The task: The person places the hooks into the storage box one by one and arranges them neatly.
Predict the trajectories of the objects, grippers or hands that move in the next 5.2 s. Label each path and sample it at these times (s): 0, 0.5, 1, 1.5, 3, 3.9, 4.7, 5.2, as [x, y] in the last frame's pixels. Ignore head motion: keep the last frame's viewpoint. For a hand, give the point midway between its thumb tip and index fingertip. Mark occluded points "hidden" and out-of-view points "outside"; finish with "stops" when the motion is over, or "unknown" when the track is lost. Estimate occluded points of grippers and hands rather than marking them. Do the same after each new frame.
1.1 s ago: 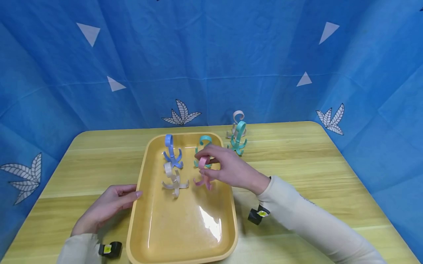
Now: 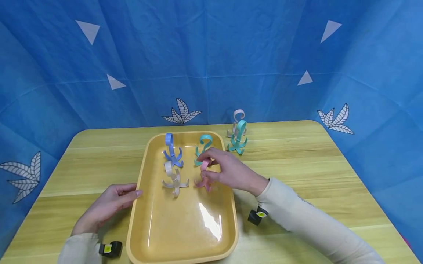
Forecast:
right hand: [202, 167] [202, 168] [205, 163] [219, 153] [242, 123] [241, 124] [242, 126] [244, 128]

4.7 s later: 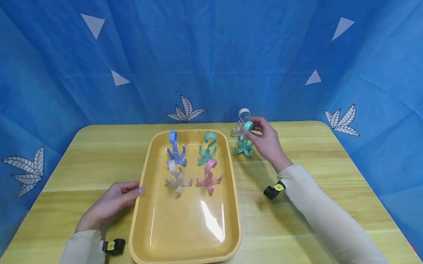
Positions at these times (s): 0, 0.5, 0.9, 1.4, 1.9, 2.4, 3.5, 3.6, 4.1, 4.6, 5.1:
teal plastic hook: [245, 140] [248, 143] [247, 151] [246, 160] [240, 174] [225, 193] [184, 215] [181, 215] [175, 216] [172, 219] [171, 219]
right hand: [247, 125] [250, 128] [249, 135] [247, 146] [242, 163] [224, 184] [182, 208] [178, 209] [171, 210] [167, 214] [168, 213]

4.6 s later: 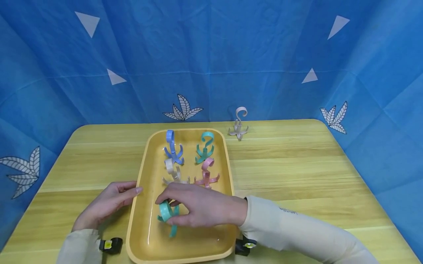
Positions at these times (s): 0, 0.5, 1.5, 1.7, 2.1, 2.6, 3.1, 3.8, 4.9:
right hand: [164, 212] [165, 212] [182, 195] [189, 190] [205, 177] [225, 156] [235, 143] [246, 127] [244, 110]

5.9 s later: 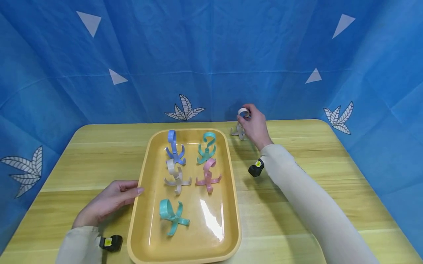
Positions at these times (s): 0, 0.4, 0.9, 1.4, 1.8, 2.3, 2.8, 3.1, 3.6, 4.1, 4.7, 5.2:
white plastic hook: [241, 125] [242, 128] [241, 132] [241, 141] [241, 141] [243, 148] [246, 153] [248, 156] [248, 160] [243, 169] [231, 188] [218, 201]
right hand: [241, 112] [241, 113] [241, 117] [242, 124] [242, 127] [243, 134] [246, 138] [248, 141] [248, 145] [244, 153] [229, 173] [215, 190]

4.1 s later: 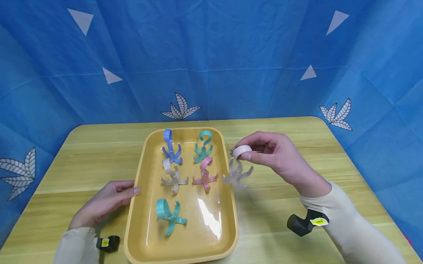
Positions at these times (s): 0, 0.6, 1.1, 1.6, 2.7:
white plastic hook: [239, 168] [226, 187] [214, 201] [209, 209] [209, 214]
right hand: [241, 152] [226, 172] [211, 189] [205, 199] [210, 202]

